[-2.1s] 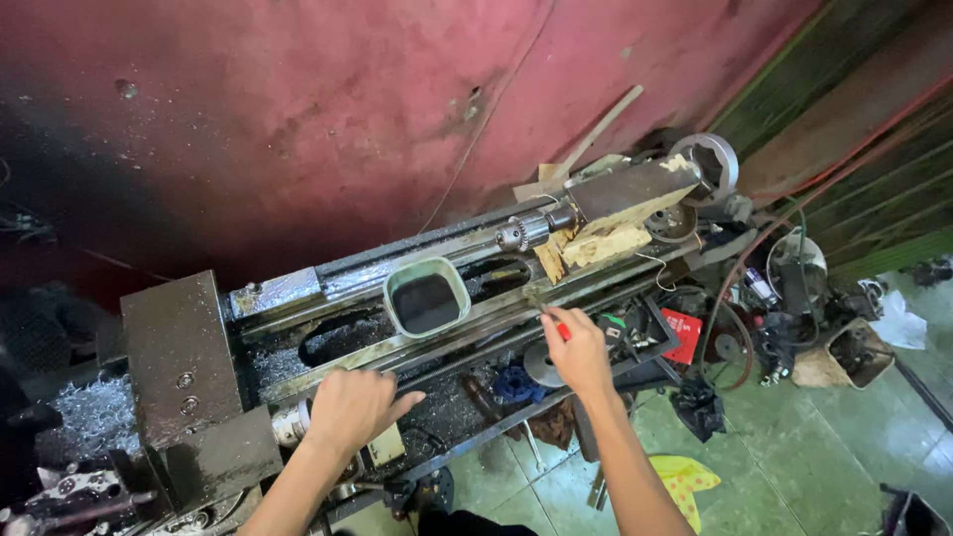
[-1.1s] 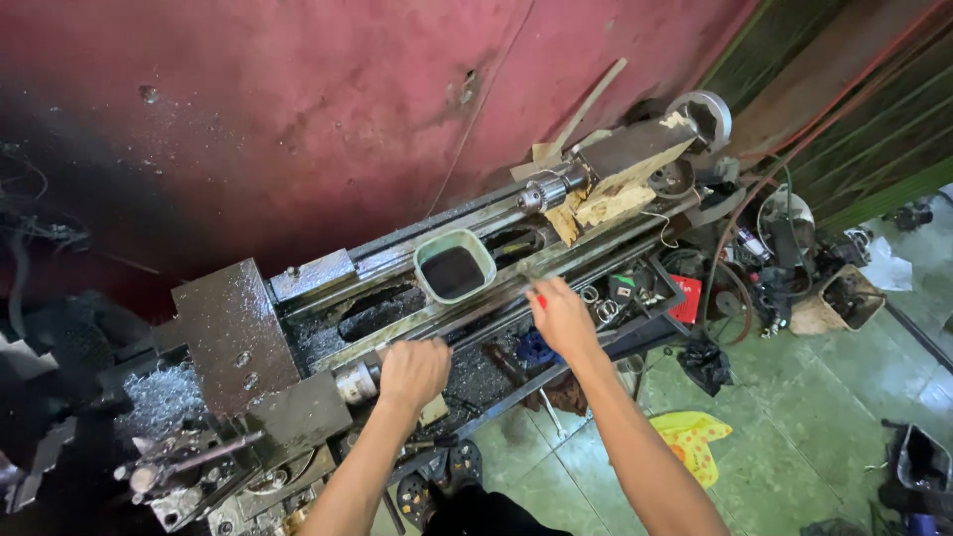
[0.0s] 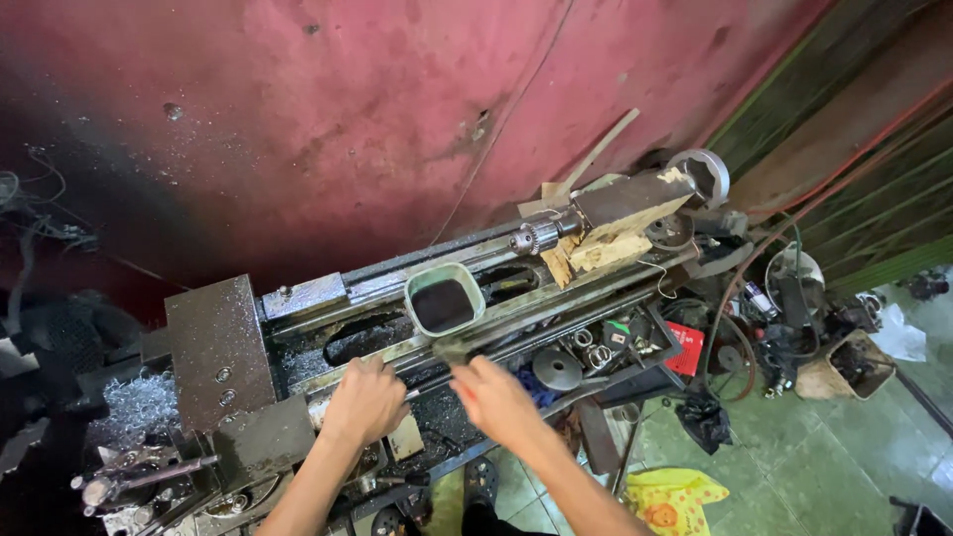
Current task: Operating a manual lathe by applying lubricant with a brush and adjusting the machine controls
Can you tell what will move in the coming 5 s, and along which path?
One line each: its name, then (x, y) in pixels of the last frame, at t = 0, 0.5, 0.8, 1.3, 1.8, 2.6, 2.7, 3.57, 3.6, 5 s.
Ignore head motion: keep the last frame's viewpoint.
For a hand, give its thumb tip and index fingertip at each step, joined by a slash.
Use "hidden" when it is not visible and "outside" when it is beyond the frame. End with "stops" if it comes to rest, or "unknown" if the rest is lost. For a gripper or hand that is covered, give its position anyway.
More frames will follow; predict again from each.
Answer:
red-handled paintbrush: (454, 362) (523, 324) (531, 286) (517, 251) (501, 259) (484, 238) (472, 229) (445, 211) (448, 211) (416, 242)
left hand: (411, 411)/(372, 409) (413, 411)/(374, 406) (412, 408)/(372, 406) (404, 392)/(379, 405) (399, 387)/(383, 407) (405, 385)/(386, 406) (403, 385)/(388, 409) (409, 384)/(393, 408) (409, 385)/(394, 408) (403, 389)/(400, 407)
right hand: (455, 388)/(452, 374) (515, 338)/(515, 329) (528, 300)/(528, 289) (512, 264)/(522, 264) (501, 269)/(504, 259) (479, 249)/(486, 238) (466, 240)/(475, 227) (445, 211)/(460, 220) (448, 210)/(463, 215) (412, 243)/(428, 248)

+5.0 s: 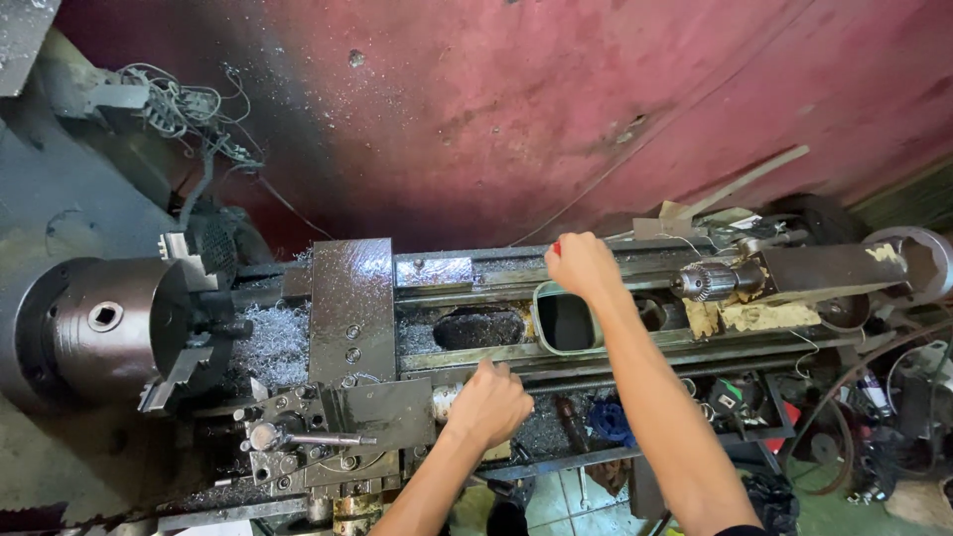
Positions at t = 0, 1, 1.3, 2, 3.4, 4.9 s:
red-handled paintbrush: (557, 250) (493, 243) (496, 260) (497, 257) (446, 264) (421, 243)
left hand: (508, 398)/(501, 415) (509, 398)/(503, 414) (507, 396)/(497, 414) (511, 394)/(499, 415) (511, 394)/(503, 415) (348, 406)/(303, 437)
right hand: (555, 250)/(566, 259) (497, 232)/(493, 248) (498, 253)/(509, 271) (503, 243)/(497, 261) (459, 251)/(452, 262) (430, 235)/(425, 244)

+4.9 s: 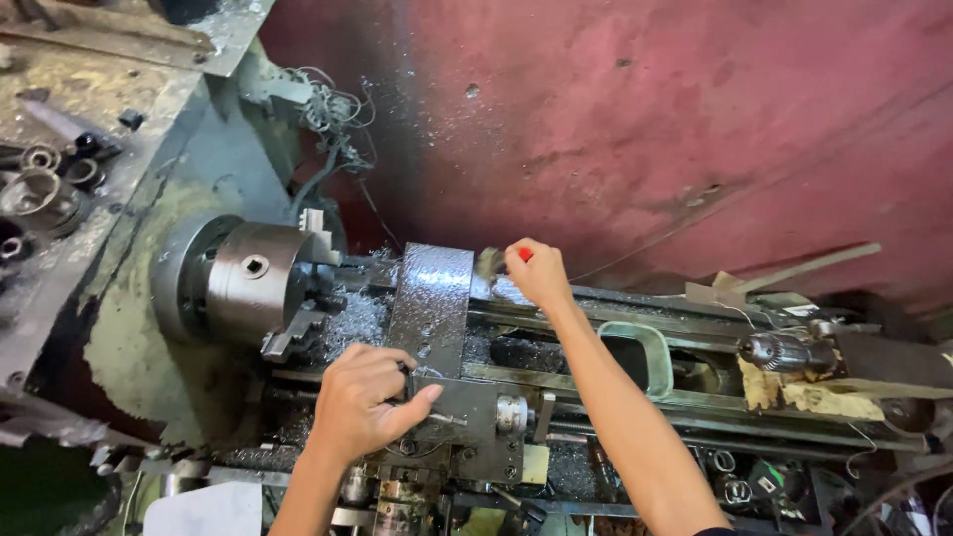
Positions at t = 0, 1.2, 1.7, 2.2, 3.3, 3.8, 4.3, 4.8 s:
red-handled paintbrush: (503, 261) (538, 282) (524, 300) (518, 317) (512, 322) (521, 339) (543, 341) (557, 348)
right hand: (513, 254)/(505, 262) (553, 279)/(544, 287) (533, 296)/(528, 302) (523, 310)/(527, 329) (511, 315)/(525, 335) (526, 334)/(532, 344) (547, 335)/(555, 353) (559, 342)/(570, 359)

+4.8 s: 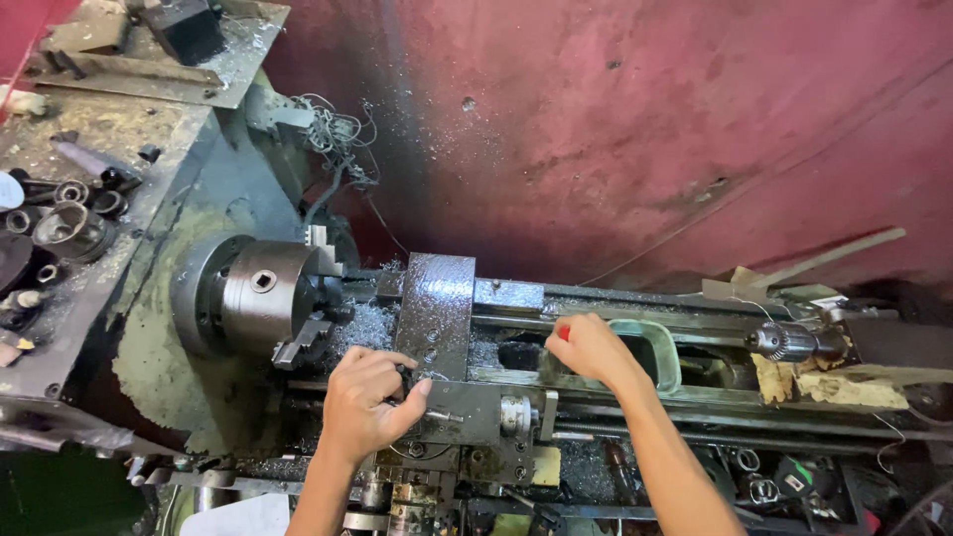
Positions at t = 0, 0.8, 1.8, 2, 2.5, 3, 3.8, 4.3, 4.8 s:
red-handled paintbrush: (557, 345) (502, 259) (534, 288) (565, 290) (571, 292) (553, 315) (565, 331) (573, 290) (592, 284)
right hand: (558, 340)/(570, 356) (514, 243)/(507, 257) (550, 277)/(541, 287) (572, 284)/(567, 291) (574, 293)/(572, 296) (557, 309)/(560, 311) (566, 331)/(581, 351) (576, 274)/(575, 290) (592, 283)/(598, 289)

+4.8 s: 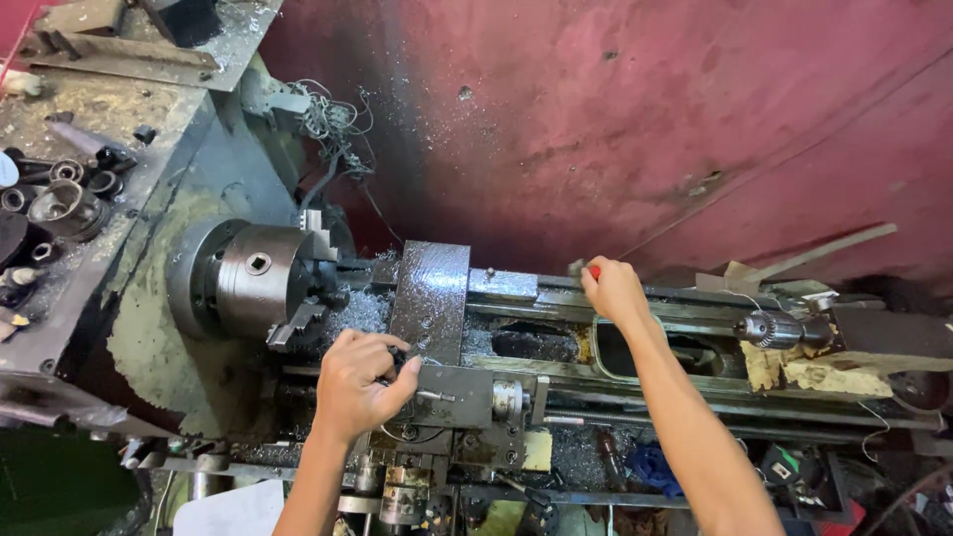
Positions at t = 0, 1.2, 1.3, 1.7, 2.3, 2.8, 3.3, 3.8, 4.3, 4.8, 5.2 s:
red-handled paintbrush: (585, 271) (576, 334) (571, 329) (553, 322) (561, 348) (590, 416) (614, 424) (601, 391) (537, 364) stops
right hand: (585, 270)/(591, 277) (570, 338)/(572, 341) (568, 332)/(569, 337) (551, 322)/(556, 339) (569, 344)/(565, 345) (608, 423)/(602, 417) (621, 440)/(622, 427) (621, 398)/(615, 394) (534, 357)/(532, 366) (540, 356)/(536, 360) (550, 358)/(541, 353)

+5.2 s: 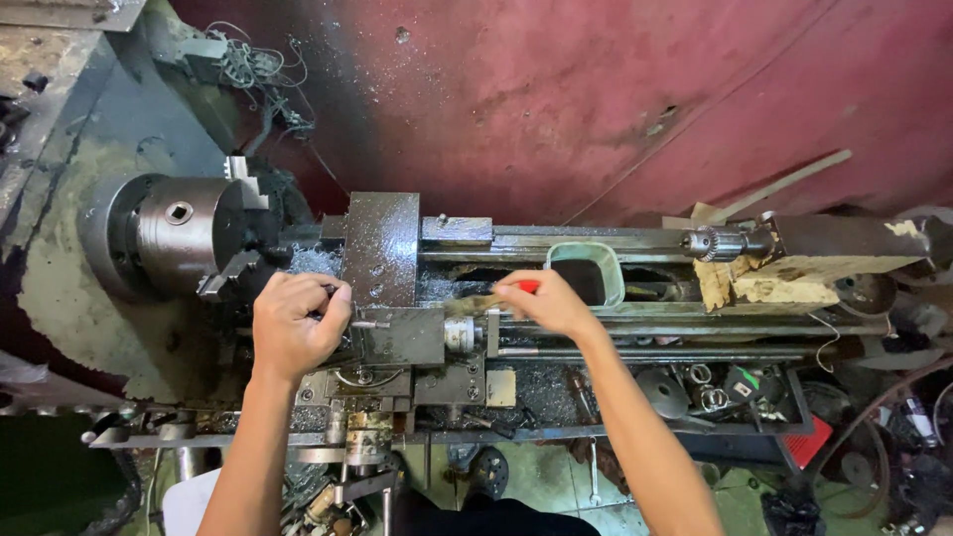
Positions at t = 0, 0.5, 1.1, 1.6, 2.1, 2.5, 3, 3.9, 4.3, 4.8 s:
red-handled paintbrush: (488, 301) (504, 292) (531, 293) (489, 393) (445, 386) (450, 388) (461, 405) (414, 417) (437, 405) (406, 410)
right hand: (502, 293)/(494, 290) (515, 279)/(510, 284) (545, 285)/(538, 285) (514, 393)/(504, 390) (457, 380)/(452, 385) (461, 385)/(457, 388) (466, 401)/(463, 405) (423, 413)/(420, 415) (457, 403)/(449, 399) (419, 405)/(415, 407)

